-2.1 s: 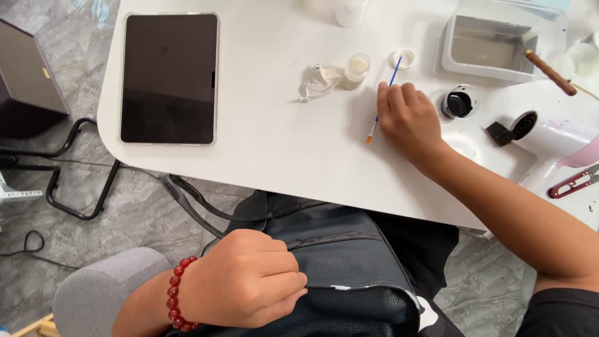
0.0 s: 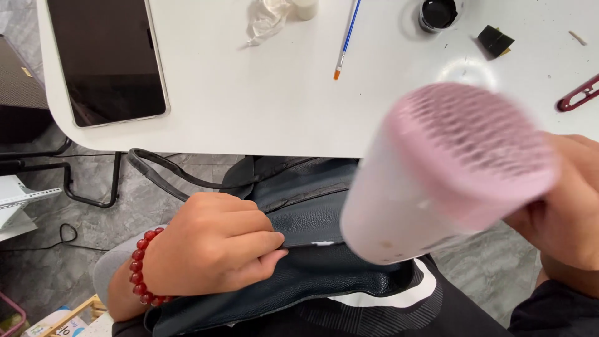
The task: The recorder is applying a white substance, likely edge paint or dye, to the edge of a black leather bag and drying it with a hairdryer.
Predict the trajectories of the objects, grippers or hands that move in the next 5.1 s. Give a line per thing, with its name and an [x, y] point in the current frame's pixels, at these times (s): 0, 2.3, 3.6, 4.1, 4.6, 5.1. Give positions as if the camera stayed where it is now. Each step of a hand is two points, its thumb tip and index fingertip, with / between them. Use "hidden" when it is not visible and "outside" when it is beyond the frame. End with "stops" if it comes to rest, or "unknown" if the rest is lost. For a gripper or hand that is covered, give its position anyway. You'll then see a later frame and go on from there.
pink and white hair dryer: [445, 178] [344, 209] [295, 94] stops
black leather bag: [304, 253] [234, 228] [275, 224] [271, 229] stops
left hand: [280, 254]/[273, 244] [254, 299]/[257, 267] [271, 280]/[265, 267] [269, 276]/[261, 273] [271, 274]/[261, 274] [271, 276]/[266, 273]
right hand: [458, 190]/[475, 142] [415, 205]/[398, 126] [355, 190]/[338, 174] [374, 264]/[329, 270] [386, 264]/[339, 274] [385, 263]/[338, 273]

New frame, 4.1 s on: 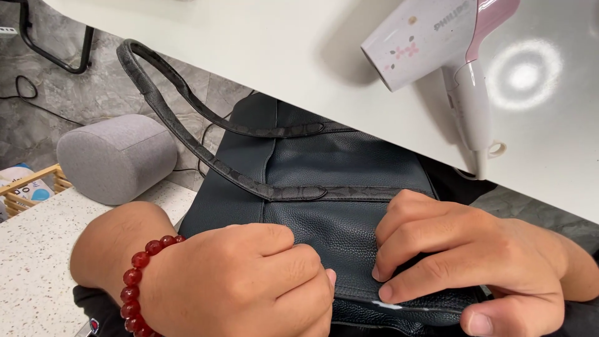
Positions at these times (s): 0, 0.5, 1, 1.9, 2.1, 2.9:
black leather bag: [332, 229] [330, 230] [331, 230] [333, 231] [332, 232] [345, 254]
left hand: [320, 293]/[312, 288] [323, 291]/[310, 288] [323, 294]/[317, 289] [325, 293]/[316, 288] [323, 302]/[319, 290] [310, 304]/[302, 293]
right hand: [468, 321]/[390, 297] [484, 325]/[400, 304] [485, 324]/[398, 301] [482, 330]/[405, 305] [489, 326]/[411, 303] [453, 252]/[431, 251]

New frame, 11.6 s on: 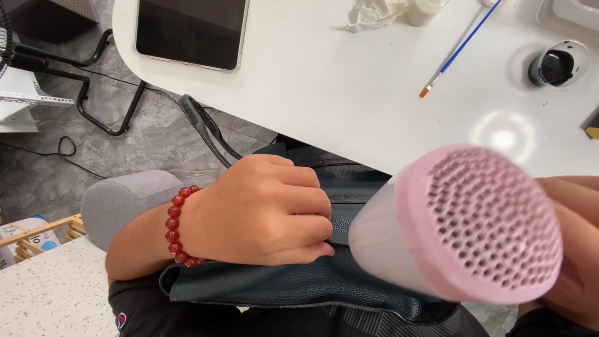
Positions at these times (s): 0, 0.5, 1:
left hand: [327, 259]/[312, 233] [327, 263]/[304, 238] [327, 261]/[295, 245]

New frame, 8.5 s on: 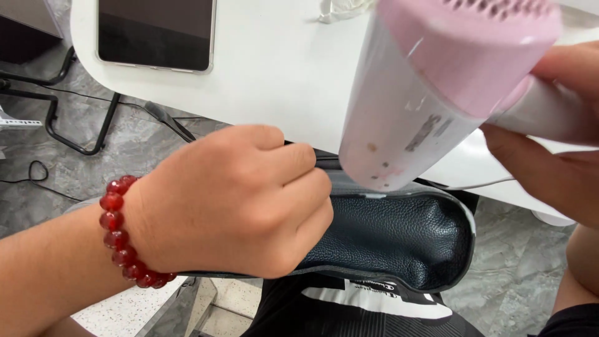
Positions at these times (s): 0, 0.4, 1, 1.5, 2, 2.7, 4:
pink and white hair dryer: hidden [411, 113] [399, 127] [426, 79] [334, 82] [325, 75] [412, 84]
black leather bag: [351, 229] [332, 240] [326, 248] [275, 239] [242, 247] [227, 255] [279, 269]
left hand: [286, 196]/[265, 209] [279, 216]/[250, 230] [276, 215]/[254, 228] [248, 208]/[226, 200] [234, 205]/[206, 225] [237, 275]/[217, 298] [313, 330]/[316, 330]

